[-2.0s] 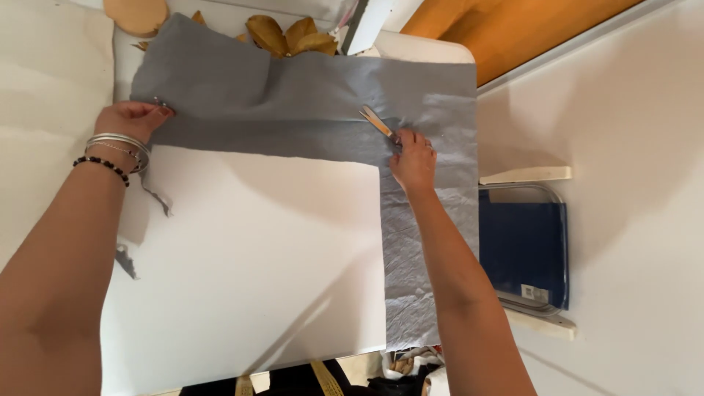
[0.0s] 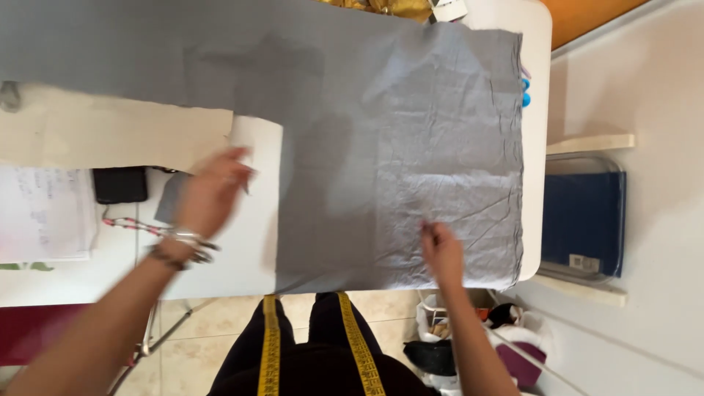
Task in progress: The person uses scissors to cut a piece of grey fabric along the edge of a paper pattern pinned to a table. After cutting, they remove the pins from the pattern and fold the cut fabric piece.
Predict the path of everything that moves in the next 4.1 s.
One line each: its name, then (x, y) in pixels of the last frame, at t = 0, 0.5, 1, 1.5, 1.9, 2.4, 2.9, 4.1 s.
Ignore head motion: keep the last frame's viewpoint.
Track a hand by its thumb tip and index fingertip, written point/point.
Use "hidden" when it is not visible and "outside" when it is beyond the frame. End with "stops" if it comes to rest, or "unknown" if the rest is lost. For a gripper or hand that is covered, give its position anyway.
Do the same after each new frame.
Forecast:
grey fabric: (341, 121) (349, 123) (331, 103) stops
metal scissors: (427, 223) (491, 127) (458, 129) (275, 169) (297, 169) stops
leopard-print pin cushion: hidden hidden hidden (151, 172) (151, 172) (122, 146) (139, 157) (183, 178)
sewing pins: hidden (308, 129) (318, 160) (243, 207) (174, 250) hidden hidden hidden
left hand: (237, 169)/(243, 171) (307, 131)/(295, 112) (314, 169)/(317, 170) (238, 242)/(244, 239) (181, 251)/(196, 258) (122, 161)/(107, 109) (148, 167)/(134, 126) (316, 276)/(342, 261)
right hand: (422, 231)/(422, 230) (487, 128)/(499, 110) (455, 149)/(461, 149) (275, 197)/(255, 180) (167, 253)/(154, 246) (138, 138)/(137, 135) (155, 143)/(155, 142) (476, 250)/(487, 242)

